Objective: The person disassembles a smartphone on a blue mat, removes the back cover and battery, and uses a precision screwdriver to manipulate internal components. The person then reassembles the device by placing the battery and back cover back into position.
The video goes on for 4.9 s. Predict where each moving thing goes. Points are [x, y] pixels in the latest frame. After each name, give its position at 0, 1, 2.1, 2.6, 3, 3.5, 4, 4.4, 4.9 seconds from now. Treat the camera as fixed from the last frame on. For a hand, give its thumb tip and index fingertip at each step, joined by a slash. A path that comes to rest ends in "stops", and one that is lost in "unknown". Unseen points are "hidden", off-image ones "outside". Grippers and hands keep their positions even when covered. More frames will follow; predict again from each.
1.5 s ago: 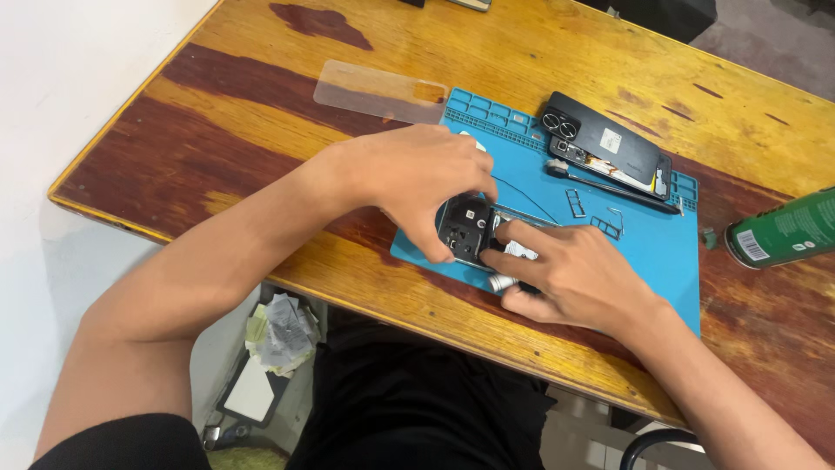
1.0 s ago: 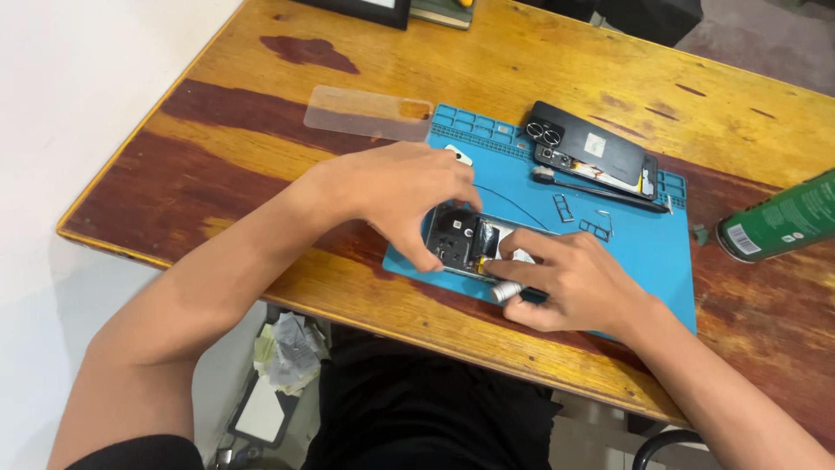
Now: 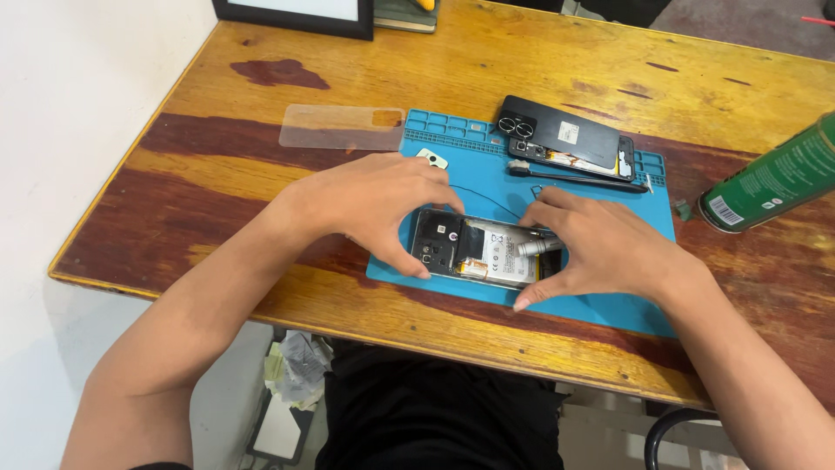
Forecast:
opened smartphone with exposed white battery: [485, 252] [494, 253] [516, 187] [517, 170] [500, 197] [473, 238] [481, 245] stops
black phone back frame: [483, 251] [490, 251] [511, 187] [511, 169] [494, 197] [469, 236] [476, 244] stops
silver precision screwdriver: [540, 247] [580, 230] [629, 151] [623, 161] [589, 182] [555, 219] [551, 224] [552, 228] [570, 181]
left hand: [419, 275]/[451, 211] [428, 281]/[445, 224] [454, 152]/[459, 190] [453, 148]/[443, 178] [448, 161]/[456, 172] [445, 245]/[448, 198] [443, 284]/[450, 207] [445, 289]/[461, 210] [445, 286]/[467, 208]
right hand: [515, 316]/[526, 226] [553, 261]/[556, 246] [605, 145]/[600, 181] [594, 168]/[600, 192] [566, 194]/[553, 159] [528, 269]/[525, 211] [535, 279]/[536, 216] [534, 274]/[535, 226] [555, 187]/[560, 179]

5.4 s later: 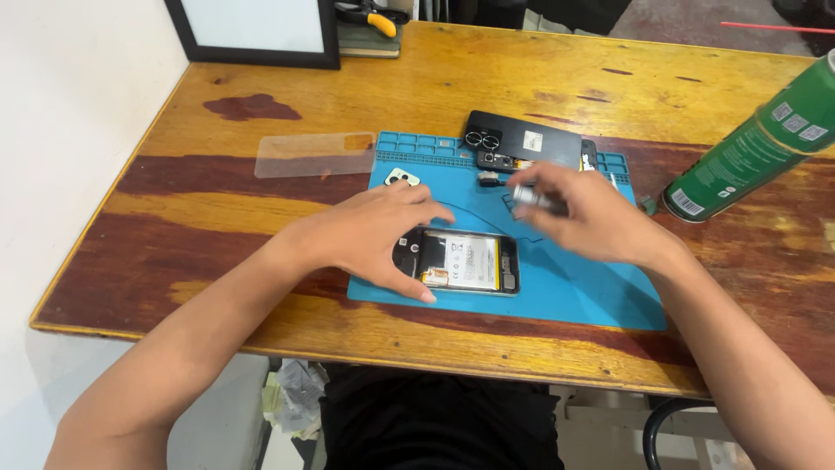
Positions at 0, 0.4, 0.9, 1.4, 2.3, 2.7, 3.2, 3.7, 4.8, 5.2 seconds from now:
black phone back frame: [451, 260] [451, 260] [456, 251] [459, 256] [445, 213] [447, 216] [442, 216] stops
silver precision screwdriver: [538, 198] [506, 266] [543, 201] [575, 178] [617, 221] [604, 211] [575, 166] [534, 198] [529, 198] [525, 201]
black cleaning brush: [498, 181] [498, 181] [498, 181] [534, 181] [577, 256] [576, 240] [538, 201] [547, 206] stops
left hand: [425, 304]/[449, 220] [434, 299]/[446, 230] [443, 275]/[449, 220] [439, 293]/[461, 217] [425, 246]/[439, 190] [428, 252]/[440, 198] [422, 248]/[436, 197] [421, 246]/[433, 196] stops
right hand: [517, 219]/[509, 185] [522, 313]/[489, 234] [538, 216]/[532, 195] [565, 197]/[569, 173] [590, 251]/[605, 258] [583, 237]/[595, 248] [564, 185]/[555, 169] [535, 204]/[522, 176] [517, 201]/[556, 182] [509, 204]/[541, 190]

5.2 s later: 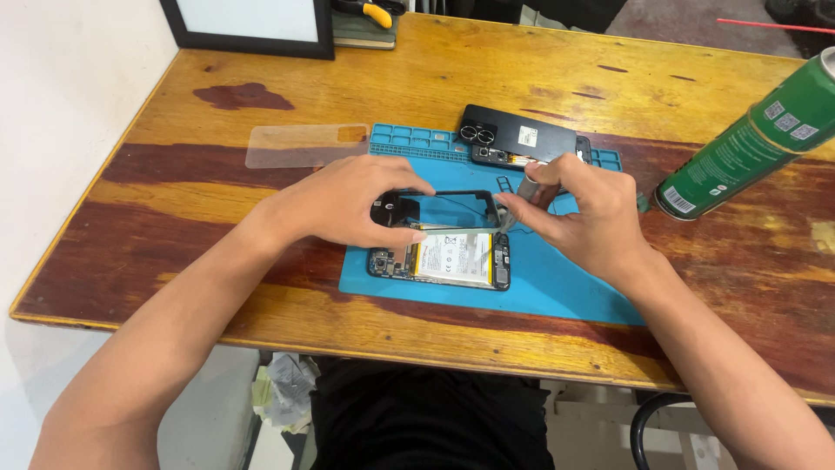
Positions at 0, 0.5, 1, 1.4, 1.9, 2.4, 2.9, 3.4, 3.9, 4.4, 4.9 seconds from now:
right hand: [507, 198]/[540, 185] [508, 197]/[544, 187] [508, 199]/[536, 184] [515, 196]/[538, 175] [516, 192]/[534, 164] [517, 195]/[528, 158] [517, 199]/[532, 167] [513, 208]/[526, 180] [516, 207]/[526, 179] [517, 208]/[538, 186] [522, 216]/[539, 191]

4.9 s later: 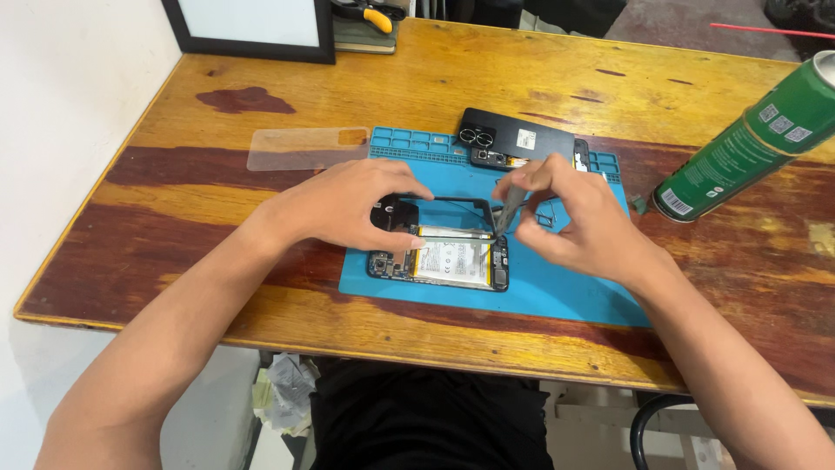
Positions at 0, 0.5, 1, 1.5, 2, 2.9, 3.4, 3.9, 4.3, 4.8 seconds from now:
black phone back frame: [433, 218] [433, 220] [434, 218] [434, 219] [433, 221] [427, 242] [427, 242] [421, 248] stops
silver precision screwdriver: [510, 205] [523, 193] [515, 201] [522, 192] [511, 198] [520, 189] [528, 175] [546, 159] [532, 179] [565, 155]
left hand: [412, 246]/[425, 197] [413, 248]/[426, 200] [411, 247]/[426, 197] [413, 248]/[426, 197] [412, 249]/[425, 199] [409, 266]/[426, 209] [414, 264]/[428, 210] [429, 245]/[437, 209] [467, 242]/[466, 212] [438, 205]/[437, 199]
right hand: [521, 216]/[537, 191] [505, 200]/[533, 173] [514, 216]/[535, 180] [503, 203]/[533, 169] [512, 215]/[526, 173] [502, 203]/[538, 157] [520, 187]/[534, 150] [536, 165]/[543, 139] [535, 174]/[552, 153] [543, 156]/[559, 124]

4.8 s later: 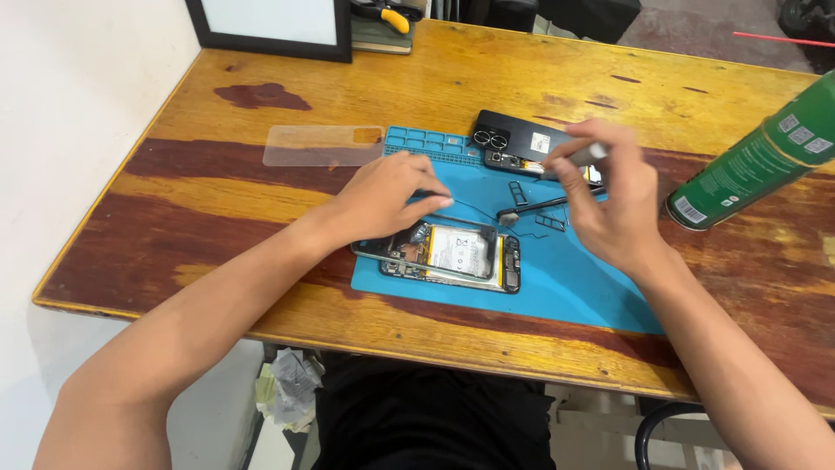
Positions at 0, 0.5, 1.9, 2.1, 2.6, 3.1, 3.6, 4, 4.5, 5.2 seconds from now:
opened smartphone with exposed white battery: [450, 261] [450, 261] [454, 256] [459, 246] [480, 171] [482, 147] [484, 148] [476, 163] [488, 179] [483, 217]
black phone back frame: [428, 249] [436, 249] [452, 255] [457, 243] [478, 168] [479, 146] [481, 147] [473, 162] [486, 178] [480, 216]
silver precision screwdriver: [578, 158] [535, 178] [516, 257] [518, 266] [566, 193] [573, 181] [586, 171] [575, 173] [590, 167] [578, 179]
left hand: [449, 204]/[447, 199] [397, 276]/[431, 210] [387, 295]/[412, 215] [409, 261]/[427, 204] [428, 154]/[436, 167] [433, 167]/[438, 148] [432, 165]/[435, 147] [406, 119]/[426, 146] [415, 134]/[432, 161] [452, 172]/[431, 205]
right hand: [556, 158]/[573, 126] [531, 191]/[515, 145] [499, 307]/[503, 224] [501, 299]/[498, 218] [530, 213]/[534, 147] [539, 179]/[547, 124] [564, 151]/[547, 157] [552, 157]/[545, 173] [569, 149]/[571, 180] [545, 168]/[562, 203]

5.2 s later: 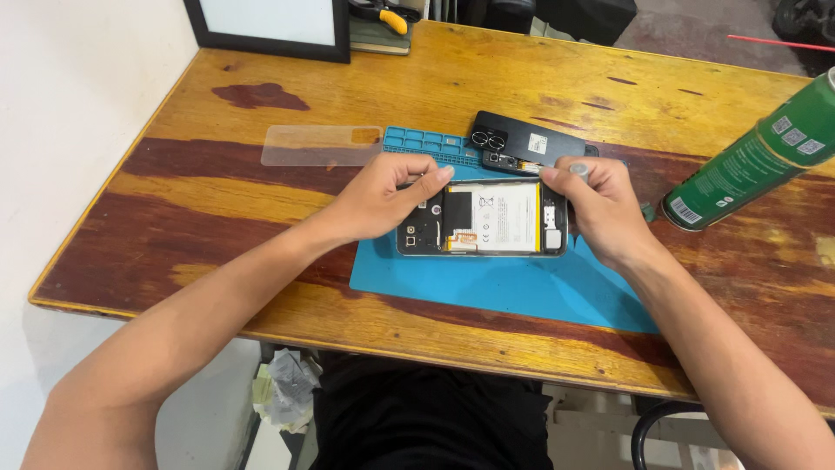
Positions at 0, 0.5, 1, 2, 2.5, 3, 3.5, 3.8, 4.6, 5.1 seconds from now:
opened smartphone with exposed white battery: [483, 218] [464, 229] [459, 236] [473, 224] [471, 258] [458, 258] stops
black phone back frame: [480, 217] [461, 227] [457, 235] [471, 222] [468, 257] [456, 257] stops
silver precision screwdriver: [578, 180] [549, 238] [539, 256] [558, 235] [556, 225] [524, 248] [519, 241] [532, 243] [512, 248] [546, 190]
left hand: [452, 173]/[431, 206] [450, 243]/[442, 223] [454, 250]/[430, 230] [431, 233]/[420, 210] [434, 222]/[415, 223] [415, 303]/[441, 226] [422, 299]/[453, 228] [415, 299]/[453, 237] [419, 198]/[425, 187] [433, 204]/[433, 198]
right hand: [545, 169]/[562, 204] [507, 243]/[510, 225] [499, 250]/[515, 241] [513, 242]/[530, 229] [517, 233]/[517, 234] [505, 318]/[496, 226] [500, 305]/[502, 226] [512, 310]/[501, 236] [489, 303]/[509, 233] [533, 208]/[531, 185]

